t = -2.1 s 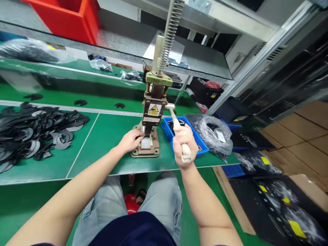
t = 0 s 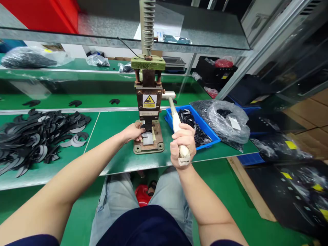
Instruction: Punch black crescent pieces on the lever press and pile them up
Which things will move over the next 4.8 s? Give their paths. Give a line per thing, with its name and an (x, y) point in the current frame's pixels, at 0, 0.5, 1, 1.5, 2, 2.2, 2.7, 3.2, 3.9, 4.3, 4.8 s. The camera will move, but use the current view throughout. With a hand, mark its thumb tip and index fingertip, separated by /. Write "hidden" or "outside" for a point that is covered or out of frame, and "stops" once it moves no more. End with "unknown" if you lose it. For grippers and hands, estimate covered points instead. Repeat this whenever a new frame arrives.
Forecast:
tape-wrapped press lever: (177, 124) (177, 121) (176, 122) (175, 123) (175, 122) (175, 123) (175, 122) (175, 121) (191, 85) (194, 85) (194, 85)
thin black strip: hidden hidden hidden hidden hidden hidden hidden hidden (145, 133) (148, 145) (149, 151)
black crescent piece: (143, 130) (143, 130) (143, 130) (143, 130) (143, 130) (143, 130) (143, 130) (143, 130) (141, 131) (141, 147) (139, 153)
black crescent piece: hidden (78, 134) (81, 136) (104, 141) (127, 148) (127, 148) (134, 131) (137, 129) (134, 135) (129, 146) (128, 157)
left hand: (149, 130)/(145, 130) (143, 132)/(145, 131) (87, 140)/(77, 136) (109, 135)/(106, 137) (133, 146)/(131, 144) (132, 147)/(128, 150) (143, 129)/(137, 131) (145, 130)/(139, 131) (143, 129)/(135, 133) (139, 145)/(132, 149) (141, 150)/(134, 154)
right hand: (172, 143)/(175, 144) (171, 140)/(175, 141) (172, 139)/(175, 141) (172, 139)/(174, 142) (172, 140)/(175, 143) (172, 141)/(175, 143) (172, 141)/(175, 143) (172, 141)/(175, 143) (199, 98)/(204, 77) (144, 151)/(146, 144) (145, 154)/(144, 152)

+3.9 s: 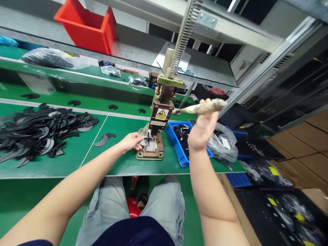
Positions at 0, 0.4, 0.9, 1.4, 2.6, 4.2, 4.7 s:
thin black strip: (150, 140) (154, 151) (154, 156) (152, 156) hidden hidden hidden
black crescent piece: (149, 138) (151, 151) (150, 156) (153, 164) hidden hidden hidden
black crescent piece: (143, 140) (144, 148) (144, 156) (148, 164) hidden hidden hidden
left hand: (148, 136)/(140, 140) (148, 149)/(140, 153) (150, 154)/(140, 157) (152, 155)/(140, 161) (144, 171)/(139, 174) (155, 170)/(152, 162) (148, 177)/(149, 172)
right hand: (203, 119)/(207, 105) (149, 156)/(151, 150) (151, 159)/(150, 157) (152, 164)/(150, 162) (190, 121)/(193, 117) unknown

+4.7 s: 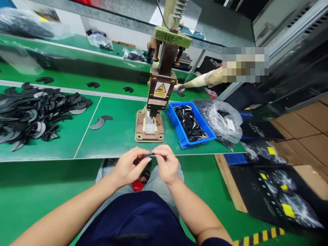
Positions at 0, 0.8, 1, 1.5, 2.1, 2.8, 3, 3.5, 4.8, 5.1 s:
tape-wrapped press lever: (213, 78) (213, 78) (213, 78) (200, 101) (185, 113) stops
dark grey crescent piece: (97, 124) (97, 124) (97, 124) (97, 124) (99, 120) (129, 126) (131, 120) (148, 119) (151, 119) (151, 119)
black crescent piece: (107, 118) (107, 118) (107, 118) (107, 118) (107, 118) (107, 118) (107, 118) (107, 118) (105, 115) (111, 112)
thin black strip: (147, 155) (150, 148) (145, 124) (150, 121) hidden hidden hidden hidden hidden hidden
left hand: (148, 160)/(149, 154) (143, 152)/(146, 151) (140, 127)/(141, 125) (146, 122)/(150, 122) (108, 122)/(102, 119) (131, 127)/(129, 126) (135, 120)/(130, 122) (151, 120)/(147, 118) (113, 119)/(111, 114) (111, 115)/(110, 117)
right hand: (158, 154)/(154, 153) (159, 150)/(155, 148) (195, 117)/(194, 111) (197, 109)/(203, 107) (181, 133)/(183, 135) stops

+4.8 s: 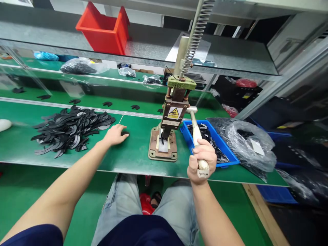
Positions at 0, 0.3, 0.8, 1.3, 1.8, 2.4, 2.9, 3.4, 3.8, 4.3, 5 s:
tape-wrapped press lever: (197, 135) (196, 136) (196, 135) (196, 135) (196, 134) (196, 134) (196, 135) (219, 103) (223, 107) stops
dark grey crescent piece: (163, 137) (163, 137) (163, 137) (163, 137) (163, 137) (163, 137) (163, 137) (162, 139) (159, 150) (166, 163) (165, 160)
black crescent piece: (123, 132) (128, 129) (150, 136) (155, 137) (157, 135) (157, 135) (157, 135) (155, 141) (149, 152) (156, 167) (159, 167)
thin black strip: hidden hidden hidden hidden hidden hidden hidden (164, 140) (164, 151) (171, 163) (167, 163)
left hand: (129, 135)/(128, 130) (128, 132)/(126, 133) (149, 137)/(147, 138) (160, 137)/(154, 138) (161, 137)/(155, 137) (163, 137)/(156, 137) (162, 138)/(156, 137) (162, 137)/(157, 139) (158, 148)/(150, 152) (165, 160)/(158, 162) (162, 158)/(156, 161)
right hand: (191, 155)/(196, 158) (192, 156)/(195, 158) (191, 156)/(195, 157) (191, 156)/(195, 158) (191, 156)/(196, 158) (191, 156)/(196, 158) (191, 155)/(196, 157) (217, 123)/(233, 103) (164, 156)/(166, 149) (163, 161)/(164, 162) (165, 165)/(163, 162)

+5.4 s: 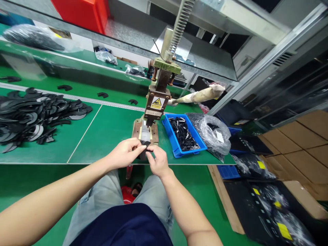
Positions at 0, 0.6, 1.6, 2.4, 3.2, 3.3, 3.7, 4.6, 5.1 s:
tape-wrapped press lever: (198, 96) (198, 96) (198, 96) (198, 96) (198, 96) (198, 96) (198, 96) (190, 113) (178, 124)
dark grey crescent piece: (147, 146) (148, 157) hidden hidden hidden hidden hidden hidden hidden
thin black strip: hidden hidden hidden hidden (148, 157) (148, 157) (148, 161) (146, 129) (142, 128)
left hand: (145, 146)/(137, 153) (148, 152)/(145, 156) (138, 156)/(132, 160) (138, 158)/(133, 160) (144, 160)/(149, 155) (144, 160)/(149, 156) (148, 162)/(143, 163) (144, 130)/(145, 132) (137, 129)/(140, 128)
right hand: (147, 153)/(145, 150) (151, 159)/(148, 156) (182, 116)/(184, 114) (182, 136)/(181, 136) (151, 160)/(149, 154) (151, 160)/(148, 154) (148, 163)/(145, 158) (185, 120)/(190, 113) (171, 140)/(173, 143)

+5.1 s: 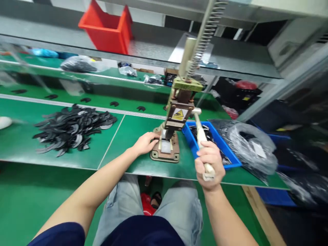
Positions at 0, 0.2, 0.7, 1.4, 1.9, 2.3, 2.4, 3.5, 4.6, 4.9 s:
small bunch of black crescent pieces: hidden hidden (71, 140) (130, 140) stops
bunch of black crescent pieces: hidden hidden hidden (54, 132) (62, 134) (108, 135) (113, 135) stops
dark grey crescent piece: hidden hidden hidden hidden hidden hidden hidden hidden (140, 173) (140, 164)
left hand: (155, 140)/(158, 139) (132, 133)/(133, 131) (88, 140)/(77, 135) (91, 136)/(84, 129) (76, 135)/(67, 132) (110, 140)/(103, 134) (117, 140)/(111, 133) (105, 142)/(98, 136) (135, 177)/(140, 172) (135, 164)/(139, 163)

